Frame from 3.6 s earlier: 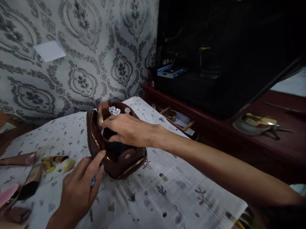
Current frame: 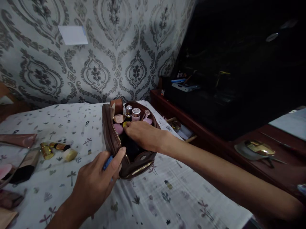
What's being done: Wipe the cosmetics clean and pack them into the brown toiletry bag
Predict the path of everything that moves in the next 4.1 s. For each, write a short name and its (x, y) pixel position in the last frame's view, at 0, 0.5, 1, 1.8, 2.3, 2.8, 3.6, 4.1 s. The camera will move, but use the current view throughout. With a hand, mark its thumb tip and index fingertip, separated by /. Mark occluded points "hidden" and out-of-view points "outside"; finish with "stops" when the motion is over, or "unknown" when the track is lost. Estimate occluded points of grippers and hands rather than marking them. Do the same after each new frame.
blue cleaning cloth: (108, 162) (107, 164) (108, 163) (84, 182) (76, 175) (68, 186) (71, 200) (63, 200)
small bottle with pale yellow cap: (69, 155) (69, 155) (69, 155) (69, 155) (73, 156) (77, 157) (75, 164) (73, 170)
left hand: (117, 163)/(123, 148) (116, 164)/(122, 149) (116, 165)/(123, 150) (81, 171)/(86, 158) (67, 161)/(67, 150) (66, 165)/(71, 156) (74, 172)/(82, 161) (57, 165)/(79, 160)
right hand: (134, 133)/(128, 135) (133, 146)/(132, 148) (135, 130)/(122, 133) (117, 165)/(108, 158) (69, 193)/(58, 192) (76, 174)/(74, 159) (76, 181)/(72, 171) (56, 200)/(72, 172)

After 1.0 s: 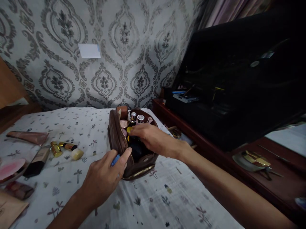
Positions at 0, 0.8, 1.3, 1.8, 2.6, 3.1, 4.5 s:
blue cleaning cloth: (115, 160) (89, 181) (81, 175) (74, 184) (77, 196) (70, 195) (79, 198)
small bottle with pale yellow cap: (76, 154) (76, 154) (79, 156) (82, 157) (80, 164) (79, 170) (86, 167)
left hand: (122, 162)/(128, 150) (87, 170)/(92, 158) (74, 160)/(74, 150) (74, 163)/(78, 155) (83, 169)/(88, 160) (70, 160)/(86, 160) (84, 166)/(89, 162)
right hand: (139, 134)/(128, 136) (124, 161)/(116, 155) (78, 187)/(69, 185) (82, 172)/(81, 159) (82, 179)/(79, 169) (69, 191)/(80, 169) (84, 176)/(82, 165)

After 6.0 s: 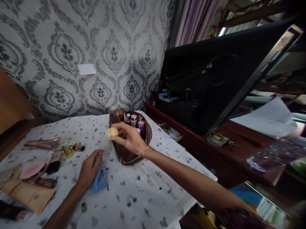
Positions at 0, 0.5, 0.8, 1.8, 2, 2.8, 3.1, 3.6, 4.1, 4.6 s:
blue cleaning cloth: (99, 180) (117, 166) (117, 167) (117, 167) (117, 167) (114, 174) (103, 176) (73, 158) (71, 158) (87, 170)
small bottle with pale yellow cap: (113, 132) (127, 116) (124, 120) (127, 126) stops
left hand: (102, 153)/(104, 152) (118, 146)/(126, 136) (118, 147)/(126, 137) (118, 147)/(126, 137) (118, 147)/(126, 137) (117, 153)/(118, 140) (104, 180)/(104, 169) (66, 162)/(66, 157) (62, 164)/(61, 158) (79, 176)/(79, 173)
right hand: (112, 137)/(111, 127) (127, 118)/(126, 114) (124, 122)/(124, 120) (126, 118)/(126, 119) (126, 124)/(126, 124) (114, 123)/(114, 124) (92, 169)/(98, 172) (94, 170)/(92, 169) (94, 171)/(93, 171) (91, 173)/(90, 166)

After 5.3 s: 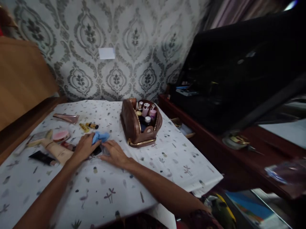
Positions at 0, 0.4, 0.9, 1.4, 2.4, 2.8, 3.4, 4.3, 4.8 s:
blue cleaning cloth: (100, 137) (97, 134) (92, 133) (104, 137) (111, 136) (104, 139) (101, 140) (101, 146) (101, 145)
foundation bottle with square black cap: (96, 150) (96, 154) (99, 149) (108, 144) (117, 140) (111, 141) (111, 137) (109, 142) (108, 146)
left hand: (100, 140)/(98, 138) (96, 134)/(94, 134) (93, 135)/(93, 136) (104, 143)/(104, 139) (112, 148)/(113, 134) (107, 149)/(103, 143) (104, 145)/(101, 146) (106, 147)/(102, 148) (109, 146)/(106, 144)
right hand: (97, 158)/(100, 146) (96, 164)/(99, 146) (103, 156)/(98, 147) (112, 137)/(107, 142) (111, 140)/(111, 135) (107, 141)/(112, 138) (111, 137)/(115, 133) (105, 145)/(108, 141) (138, 135)/(135, 126)

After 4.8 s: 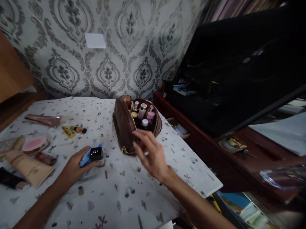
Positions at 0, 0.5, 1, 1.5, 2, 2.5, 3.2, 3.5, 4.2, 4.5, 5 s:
blue cleaning cloth: (87, 158) (87, 159) (88, 160) (89, 161) (109, 163) (122, 156) (124, 161) (130, 157) (139, 159) stops
foundation bottle with square black cap: (97, 156) (98, 156) (98, 157) (99, 157) (119, 158) (139, 150) (145, 153) (161, 143) (151, 125) (149, 128) (150, 127)
right hand: (134, 146)/(130, 135) (152, 148)/(146, 142) (152, 149)/(147, 140) (151, 152)/(147, 144) (116, 169)/(121, 149) (138, 153)/(139, 142) (144, 159)/(145, 140) (162, 145)/(164, 126) (149, 127)/(149, 114) (149, 131)/(144, 121) (150, 132)/(148, 121)

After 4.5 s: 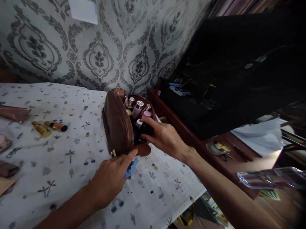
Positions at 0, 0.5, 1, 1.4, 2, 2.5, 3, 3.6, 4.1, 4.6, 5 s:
blue cleaning cloth: (131, 168) (132, 167) (132, 168) (132, 169) (132, 169) (132, 169) (132, 169) (130, 169) (133, 169) (126, 169) (67, 167)
left hand: (120, 171)/(137, 151) (121, 171)/(137, 151) (120, 173)/(137, 151) (120, 174)/(137, 151) (120, 174)/(137, 151) (119, 173)/(137, 151) (118, 176)/(137, 151) (120, 173)/(136, 150) (124, 171)/(137, 151) (121, 175)/(131, 149) (61, 173)/(71, 161)
right hand: (144, 134)/(139, 121) (145, 134)/(143, 122) (142, 131)/(145, 120) (142, 134)/(144, 123) (141, 131)/(145, 127) (143, 133)/(145, 124) (143, 132)/(143, 129) (151, 129)/(148, 131) (149, 139)/(149, 141) (135, 152)/(133, 150) (134, 162)/(127, 153)

